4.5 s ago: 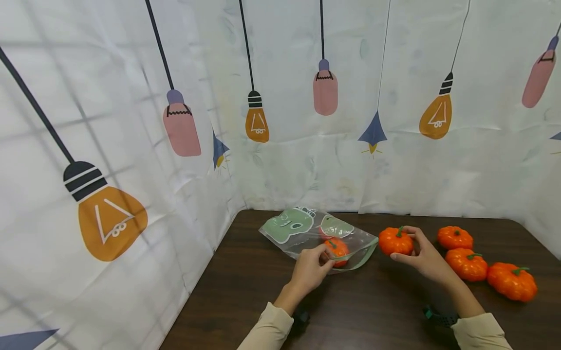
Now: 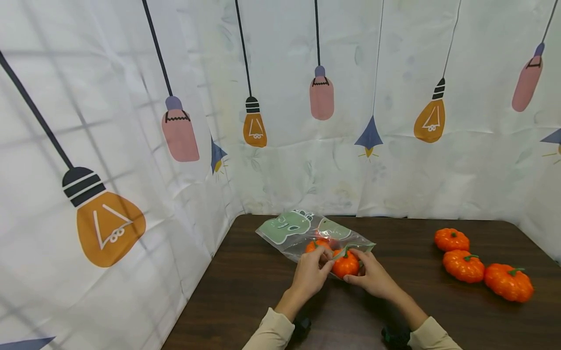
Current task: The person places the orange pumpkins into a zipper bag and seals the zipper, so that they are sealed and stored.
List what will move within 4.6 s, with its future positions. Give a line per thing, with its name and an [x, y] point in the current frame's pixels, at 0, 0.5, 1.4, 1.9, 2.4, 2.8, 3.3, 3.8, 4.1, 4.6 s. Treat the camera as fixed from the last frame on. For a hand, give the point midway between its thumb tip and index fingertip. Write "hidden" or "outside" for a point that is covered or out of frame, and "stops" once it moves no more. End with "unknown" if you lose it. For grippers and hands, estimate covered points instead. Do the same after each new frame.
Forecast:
small orange pumpkin: [345, 263] [343, 262] [338, 262] [329, 256] [323, 252] stops
small orange pumpkin: [319, 250] [316, 249] [310, 248] [304, 245] stops
right hand: [340, 266] [337, 266] [338, 266] [332, 268] [337, 265] [359, 251] [396, 237] [423, 233] [437, 233] [453, 237]

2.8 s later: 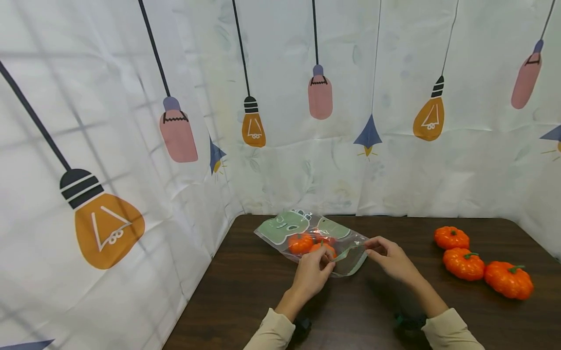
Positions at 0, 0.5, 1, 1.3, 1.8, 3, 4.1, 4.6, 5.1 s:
small orange pumpkin: [464, 264] [464, 264] [464, 264] [464, 264] [464, 264] [456, 265] [448, 269] [445, 266] [444, 262]
right hand: [359, 250] [395, 236] [423, 232] [436, 232] [453, 235] [448, 250] [445, 264] [441, 263] [440, 259]

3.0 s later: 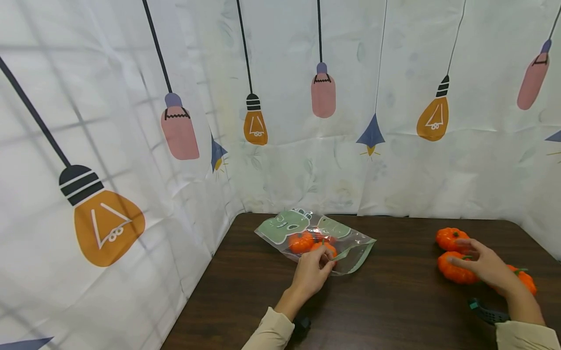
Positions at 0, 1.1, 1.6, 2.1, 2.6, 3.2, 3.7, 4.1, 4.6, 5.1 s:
small orange pumpkin: [458, 267] [450, 271] [447, 268] [447, 264] [443, 256] [437, 252] [425, 250] [414, 250] [399, 254] [386, 257]
right hand: [450, 251] [447, 266] [443, 264] [442, 260] [440, 253] [434, 249] [422, 246] [409, 246] [394, 250] [381, 254]

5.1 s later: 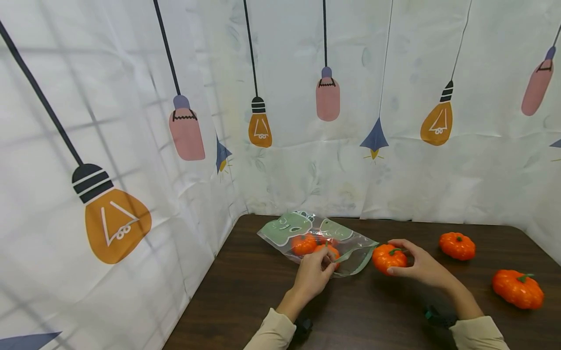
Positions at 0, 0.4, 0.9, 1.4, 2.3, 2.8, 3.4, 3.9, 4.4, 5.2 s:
small orange pumpkin: [327, 254] [327, 254] [327, 254] [327, 254] [327, 254] [316, 251] [310, 251] [301, 248] stops
small orange pumpkin: [389, 260] [380, 264] [371, 265] [363, 263] [354, 263] [346, 262] [338, 261] [327, 256] stops
right hand: [384, 257] [374, 262] [363, 264] [355, 262] [355, 266] [350, 267] [343, 271] [334, 278] [334, 278] [374, 249]

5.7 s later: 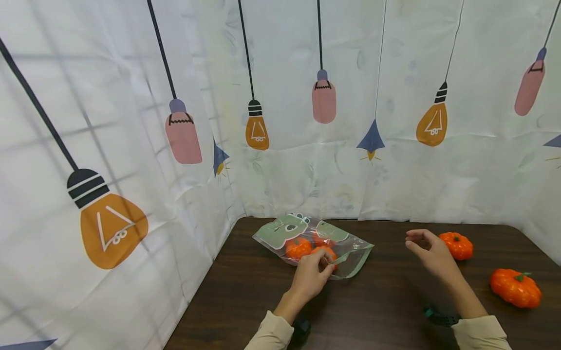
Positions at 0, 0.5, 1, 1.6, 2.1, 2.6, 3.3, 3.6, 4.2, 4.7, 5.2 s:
small orange pumpkin: [515, 289] [515, 289] [515, 289] [515, 289] [515, 289] [516, 289] [517, 288] [516, 289] [516, 286] [506, 267] [491, 249]
right hand: [401, 239] [435, 236] [473, 240] [523, 259] [536, 282] [531, 286] [524, 288] [525, 289] [523, 284] [514, 265] [496, 244]

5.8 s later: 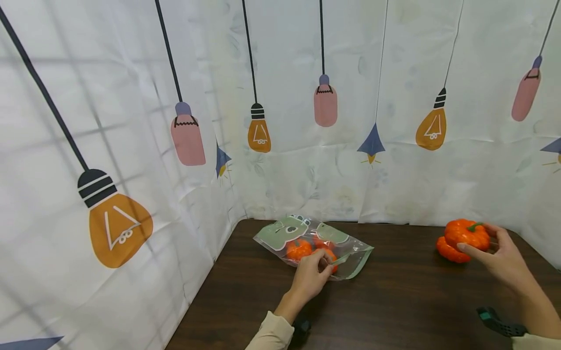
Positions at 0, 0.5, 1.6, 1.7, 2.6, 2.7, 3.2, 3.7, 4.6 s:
small orange pumpkin: [467, 237] [445, 235] [409, 239] [405, 241] [381, 255] [380, 256] [371, 264] [364, 268] [357, 266]
right hand: [470, 234] [448, 232] [409, 239] [405, 241] [378, 254] [376, 255] [366, 263] [361, 267] [353, 267]

